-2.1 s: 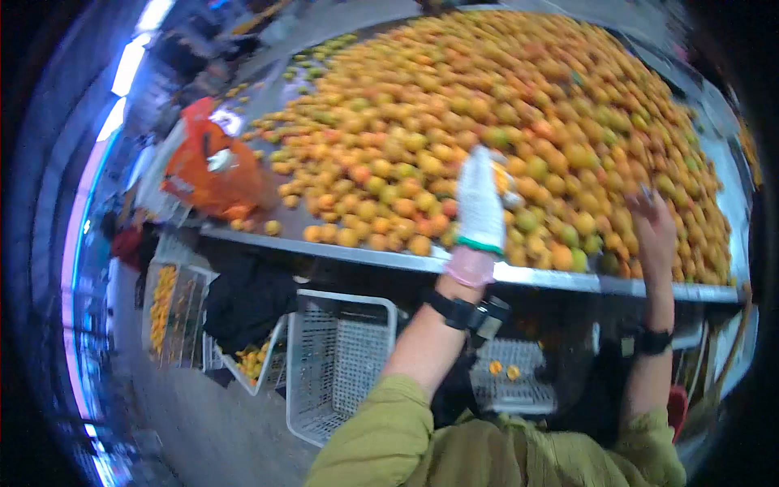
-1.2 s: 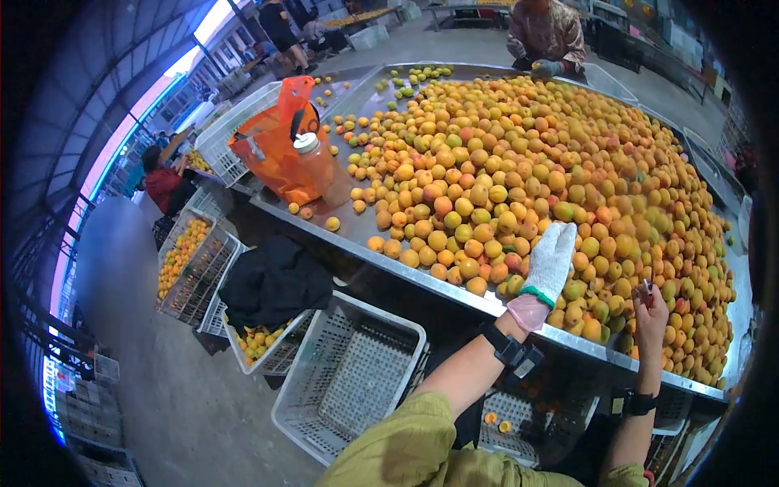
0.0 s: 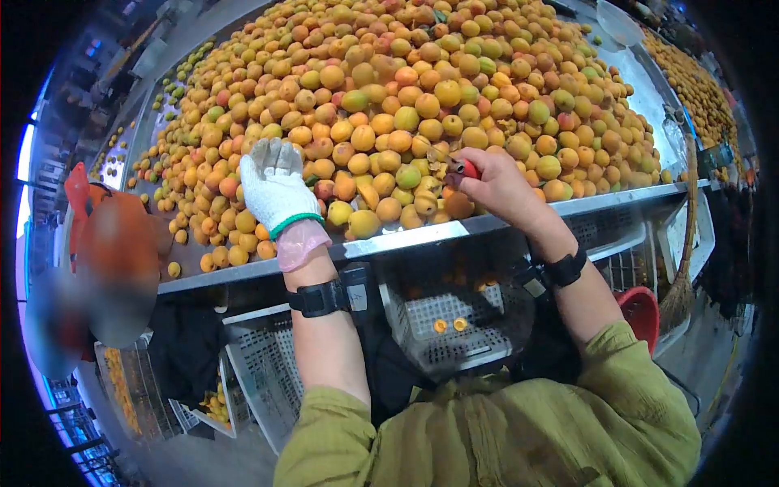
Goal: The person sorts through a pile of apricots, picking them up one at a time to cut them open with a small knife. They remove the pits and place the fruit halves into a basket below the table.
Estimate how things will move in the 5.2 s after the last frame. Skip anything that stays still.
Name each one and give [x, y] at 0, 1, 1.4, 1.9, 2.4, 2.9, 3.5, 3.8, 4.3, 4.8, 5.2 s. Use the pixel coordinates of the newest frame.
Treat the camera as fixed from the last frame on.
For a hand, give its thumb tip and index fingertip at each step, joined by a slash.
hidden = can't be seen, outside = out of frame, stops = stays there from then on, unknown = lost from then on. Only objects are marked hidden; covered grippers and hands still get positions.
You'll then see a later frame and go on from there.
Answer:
red-handled curved knife: [464, 168] [467, 160] [467, 164] [470, 161] [459, 161] [455, 160] [455, 155] [452, 152] [448, 153] [451, 150] [444, 152]
orange tote bag: [116, 237] [108, 237] [116, 242] [117, 243] [132, 230] [132, 222] [137, 206] [139, 207] [136, 204] [128, 227] [130, 234]
red plastic bag: [79, 192] [79, 192] [79, 192] [86, 243] [91, 231] [114, 238] [134, 214] [136, 221] [120, 219] [119, 255] [102, 209]
left hand: [243, 159]/[261, 144] [91, 257]/[76, 251] [89, 252]/[82, 246] [141, 292]/[142, 287] [144, 291]/[141, 286] [139, 236]/[137, 228] [151, 224]/[150, 222] [149, 221]/[152, 223] [140, 215]/[142, 218] [109, 236]/[117, 232] [122, 228]/[119, 219]
right hand: [456, 177]/[461, 173] [467, 170]/[465, 154] [470, 172]/[466, 156] [473, 168]/[469, 151] [463, 167]/[461, 153] [454, 166]/[457, 156] [452, 158]/[460, 153] [449, 158]/[455, 153] [444, 158]/[448, 149] [452, 155]/[454, 145] [439, 160]/[450, 153]

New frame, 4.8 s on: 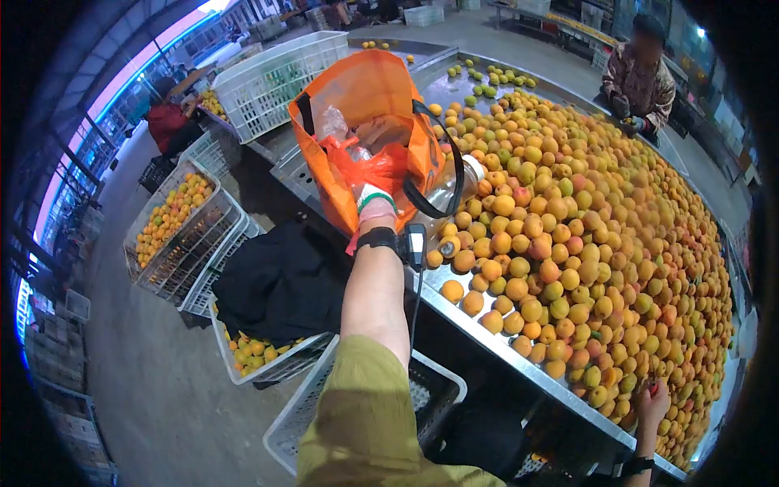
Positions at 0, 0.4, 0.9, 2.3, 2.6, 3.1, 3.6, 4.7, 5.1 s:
red-handled curved knife: [651, 386] [650, 386] [689, 402] [671, 408] [619, 375] [649, 424] [669, 327] [616, 286] [621, 291]
orange tote bag: [368, 140] [364, 146] [380, 147] [391, 150] stops
red plastic bag: [371, 167] [396, 107] [440, 126] stops
whole yellow-orange apricot: hidden hidden hidden [659, 446] [587, 393] [627, 332] [638, 363] [594, 307] [601, 309]
left hand: [375, 134]/[376, 139] [386, 143]/[386, 129] [410, 156]/[382, 158] [655, 457]/[669, 424] [579, 402]/[591, 379] [621, 330]/[625, 326] [636, 356]/[644, 340] [585, 304]/[601, 287] [590, 302]/[606, 292]
right hand: [649, 389]/[655, 384] [646, 389]/[651, 388] [686, 395]/[679, 398] [664, 407]/[666, 402] [616, 384]/[624, 383] [642, 427]/[637, 424] [665, 331]/[657, 329] [641, 351]/[650, 337] [601, 387]/[604, 370]

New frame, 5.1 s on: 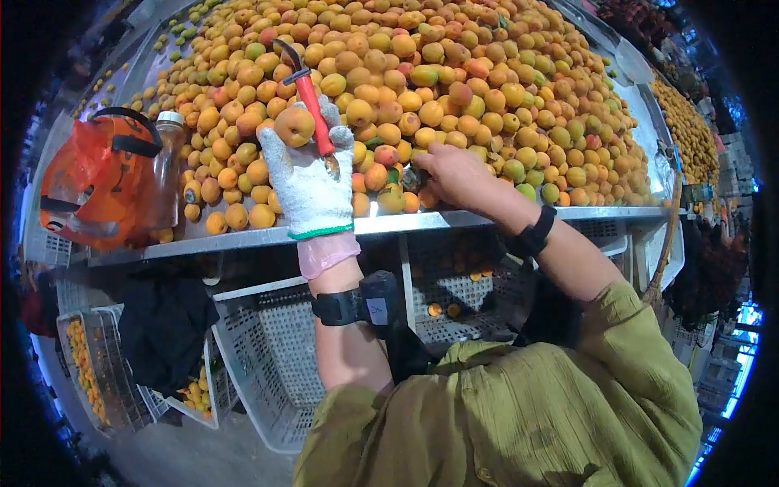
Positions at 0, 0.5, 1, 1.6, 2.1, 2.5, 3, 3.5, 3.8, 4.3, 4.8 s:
red-handled curved knife: [304, 90] [314, 88] [342, 95] [411, 85] [485, 86] [478, 87] [467, 84] [453, 83] [455, 84] [527, 111] [554, 139]
whole yellow-orange apricot: [295, 127] [301, 122] [320, 118] [391, 116] [464, 115] [456, 113] [446, 110] [432, 108] [434, 108] [508, 138] [546, 163]
gray moldy apricot: [413, 178] [414, 179] [636, 206] hidden hidden hidden hidden hidden hidden hidden hidden
left hand: [256, 137]/[298, 105] [267, 128]/[310, 99] [294, 119]/[342, 93] [371, 116]/[403, 88] [437, 102]/[470, 98] [429, 98]/[464, 97] [419, 96]/[453, 95] [407, 96]/[440, 93] [408, 94]/[440, 93] [488, 118]/[505, 124] [540, 144]/[539, 145]
right hand: [432, 185]/[420, 167] [427, 190]/[422, 171] [634, 218]/[636, 206] [652, 304]/[661, 296] [550, 149]/[558, 130] [514, 205]/[518, 175] [534, 153]/[542, 136] [586, 158]/[596, 139] [566, 158]/[569, 144] [548, 143]/[532, 141] [557, 132]/[533, 136]

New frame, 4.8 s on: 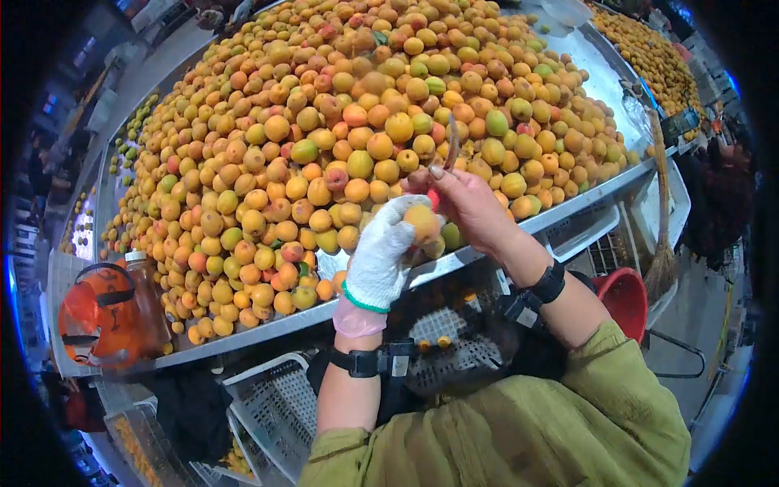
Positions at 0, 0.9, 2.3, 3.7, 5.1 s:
red-handled curved knife: [439, 177] [431, 216] [407, 227] [414, 236] [370, 224]
whole yellow-orange apricot: [420, 224] [370, 215] [372, 223] [368, 232] [321, 231]
left hand: [393, 215]/[416, 197] [390, 231]/[348, 177] [382, 228]/[374, 202] [370, 231]/[374, 212] [316, 233]/[322, 212]
right hand: [436, 168]/[415, 182] [431, 227]/[439, 223] [416, 249]/[427, 241] [406, 253]/[410, 241] [373, 239]/[371, 228]

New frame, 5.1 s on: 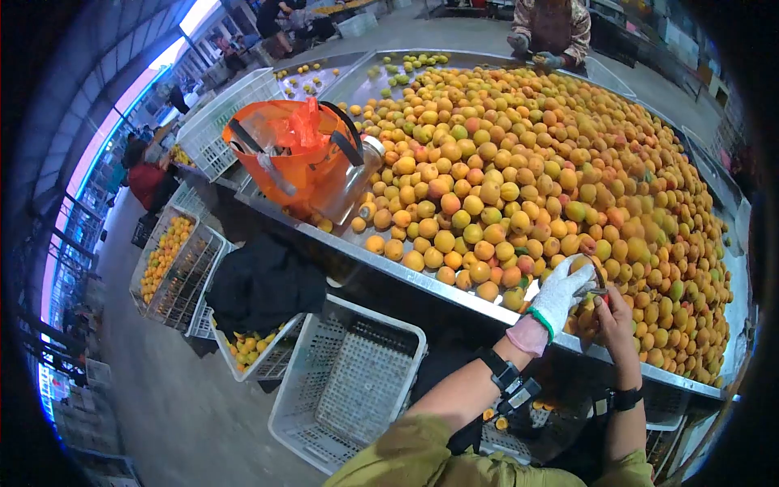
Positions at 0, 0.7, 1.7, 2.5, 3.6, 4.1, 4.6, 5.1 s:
red-handled curved knife: [601, 290] [580, 288] [562, 268] [553, 261] [581, 296] [577, 295] [584, 306] [588, 298]
clear bottle with white lid: [353, 185] [353, 185] [336, 186] [242, 126] hidden hidden hidden hidden
whole yellow-orange apricot: [582, 269] [548, 266] hidden [529, 234] hidden hidden hidden [565, 273]
apricot with mold spot: [366, 211] [366, 211] [366, 211] [366, 211] hidden hidden [420, 176] [695, 320]
left hand: [586, 267]/[585, 258] [554, 259]/[552, 258] [537, 241]/[543, 240] [533, 225]/[539, 225] [571, 268]/[575, 265] [563, 283]/[567, 285] [570, 268]/[574, 259] [554, 259]/[564, 259]
right hand: [598, 300]/[597, 293] [595, 239]/[597, 227] [375, 167]/[357, 145] [289, 99]/[249, 75] [410, 245]/[401, 238] [397, 221]/[390, 219] [413, 187]/[407, 167] [691, 344]/[699, 305]

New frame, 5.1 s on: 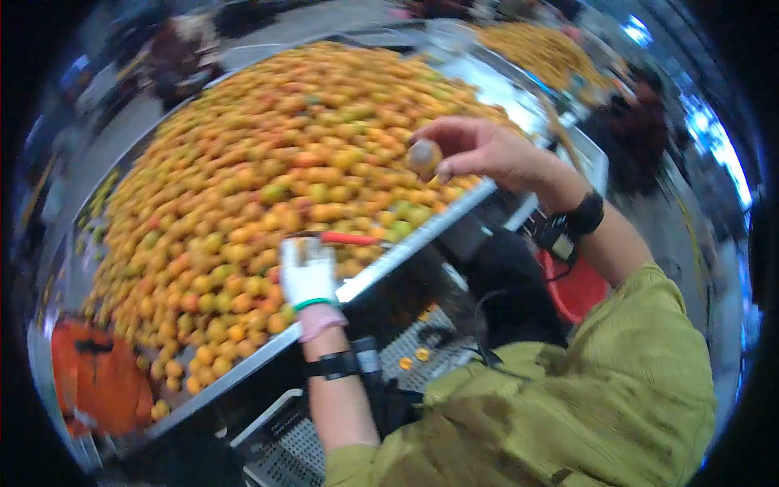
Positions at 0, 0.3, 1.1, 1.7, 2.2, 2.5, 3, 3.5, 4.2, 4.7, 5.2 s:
red-handled curved knife: [341, 239] [335, 235] [329, 228] [356, 218] [377, 211] [375, 209] [373, 214] [380, 212] [381, 214] [374, 217] [382, 183]
whole yellow-orange apricot: [304, 247] [296, 245] [300, 236] [319, 210] [323, 207] [322, 209] [336, 200] [353, 201] [355, 202] [348, 201] [365, 199]
apricot with mold spot: [424, 157] [615, 242] hidden hidden hidden hidden hidden hidden hidden hidden hidden
left hand: [285, 250]/[293, 240] [283, 238]/[295, 232] [287, 236]/[298, 229] [323, 212]/[309, 196] [332, 210]/[313, 194] [331, 215]/[312, 198] [344, 201]/[333, 191] [352, 198]/[346, 188] [350, 201]/[350, 190] [342, 204]/[346, 195] [342, 207]/[349, 197]
right hand: [443, 175]/[417, 143] [609, 241]/[610, 241] [348, 246]/[351, 228] [373, 230]/[365, 222] [387, 221]/[375, 207] [383, 220]/[373, 205] [379, 225]/[384, 215] [383, 224]/[389, 214] [384, 225]/[389, 213] [375, 229]/[382, 216] [374, 204]/[378, 189]

